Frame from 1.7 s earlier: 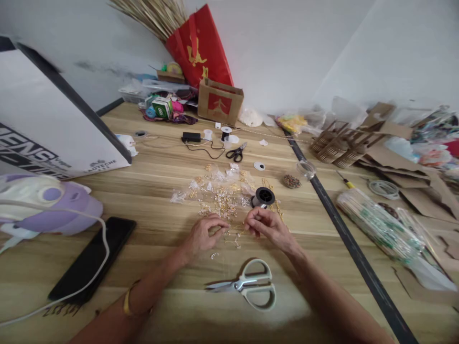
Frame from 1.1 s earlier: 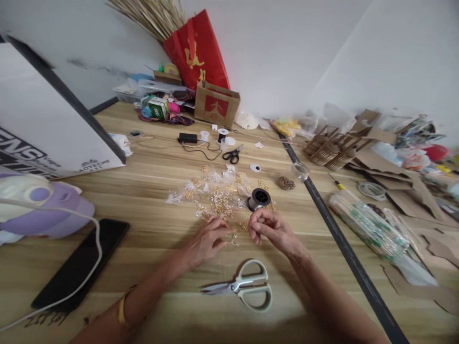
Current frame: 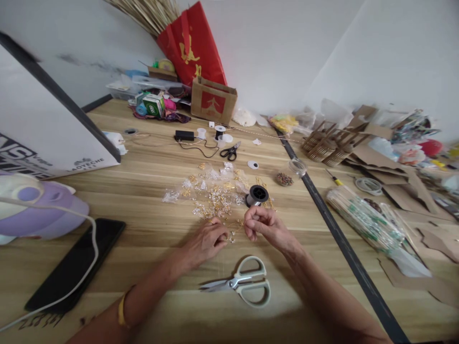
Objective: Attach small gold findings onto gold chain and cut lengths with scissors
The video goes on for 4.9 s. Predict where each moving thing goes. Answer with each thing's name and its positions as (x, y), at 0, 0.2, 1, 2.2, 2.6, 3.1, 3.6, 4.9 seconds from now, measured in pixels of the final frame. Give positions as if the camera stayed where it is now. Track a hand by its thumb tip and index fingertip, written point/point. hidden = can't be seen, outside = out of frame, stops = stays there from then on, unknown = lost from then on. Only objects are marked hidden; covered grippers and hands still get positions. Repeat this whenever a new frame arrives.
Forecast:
short beaded gold chain strand: (232, 237) (231, 239) (234, 240) (229, 237) (219, 237) (218, 237) stops
left hand: (226, 240)/(228, 241) (228, 243)/(235, 237) (235, 241)/(244, 233) (227, 235)/(224, 239) (210, 219)/(212, 221) (190, 211)/(194, 211) (192, 215)/(197, 216) (190, 214)/(194, 216)
right hand: (248, 222)/(249, 227) (248, 225)/(248, 229) (249, 222)/(247, 226) (233, 234)/(231, 233) (238, 237)/(239, 240) (238, 235)/(238, 238) stops

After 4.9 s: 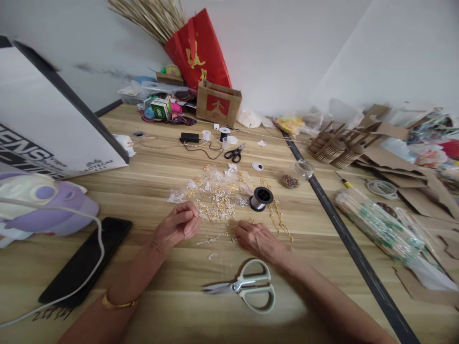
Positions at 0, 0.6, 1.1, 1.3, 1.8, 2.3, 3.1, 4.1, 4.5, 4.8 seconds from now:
short beaded gold chain strand: (217, 238) (218, 238) (217, 237) (217, 237) (217, 237) (217, 238) (217, 237) (230, 240) (234, 246) (237, 245)
right hand: (243, 236)/(240, 239) (242, 235)/(244, 239) (240, 238)/(239, 240) (241, 237)/(239, 239) (241, 236)/(243, 240) (242, 238)/(240, 241) (246, 239)/(248, 245) (249, 246)/(254, 252) (251, 247)/(254, 253) (248, 244)/(249, 249)

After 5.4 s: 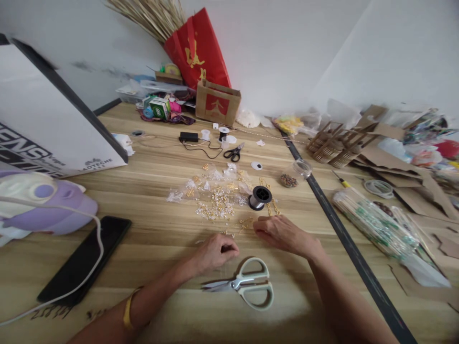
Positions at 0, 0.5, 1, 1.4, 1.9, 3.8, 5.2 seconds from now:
left hand: (238, 253)/(238, 259) (236, 252)/(236, 257) (236, 252)/(237, 258) (235, 252)/(237, 256) (234, 249)/(235, 253) (227, 236)/(225, 237) (227, 235)/(226, 238)
right hand: (258, 230)/(263, 237) (267, 226)/(270, 233) (260, 239)/(254, 238) (246, 244)/(243, 249) unknown

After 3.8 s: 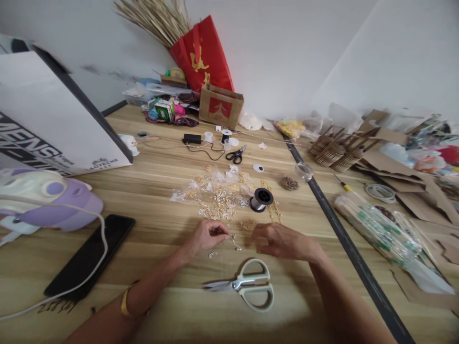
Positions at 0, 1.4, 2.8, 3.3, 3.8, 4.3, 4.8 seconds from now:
short beaded gold chain strand: (235, 242) (229, 237) (223, 240) (225, 239) stops
left hand: (228, 237)/(227, 238) (229, 235)/(227, 238) (216, 249)/(214, 256) (224, 240)/(224, 241) (224, 238)/(224, 240) (227, 238)/(225, 239) (230, 242)/(225, 239)
right hand: (260, 248)/(253, 246) (229, 238)/(231, 238) (228, 243)/(230, 246) (227, 237)/(229, 241) stops

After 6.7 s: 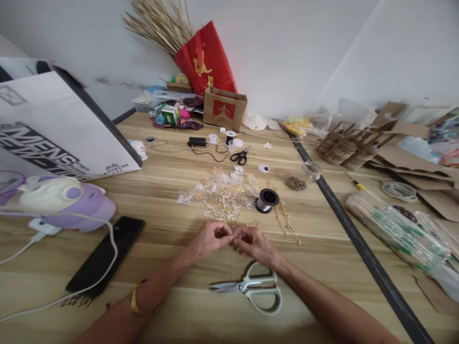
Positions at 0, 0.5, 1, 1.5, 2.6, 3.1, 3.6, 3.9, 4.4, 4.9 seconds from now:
short beaded gold chain strand: (233, 240) (233, 238) (232, 239) (233, 240) (234, 242) (239, 245) (241, 245) (243, 246) (246, 249) (246, 250)
right hand: (232, 240)/(235, 243) (232, 240)/(235, 242) (232, 240)/(236, 241) (233, 240)/(236, 242) (242, 224)/(237, 233) (238, 237)/(236, 230) (236, 233)/(236, 236) (236, 233)/(237, 238) (236, 236)/(238, 241) (236, 236)/(238, 241)

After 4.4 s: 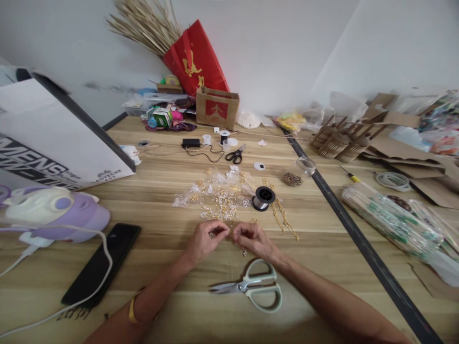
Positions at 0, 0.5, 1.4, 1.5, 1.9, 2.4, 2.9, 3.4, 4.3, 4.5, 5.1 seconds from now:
left hand: (229, 232)/(230, 235) (229, 233)/(231, 237) (228, 232)/(230, 236) (228, 232)/(230, 236) (228, 233)/(230, 236) (230, 235)/(232, 237) (230, 235)/(232, 237) (230, 235)/(230, 240) stops

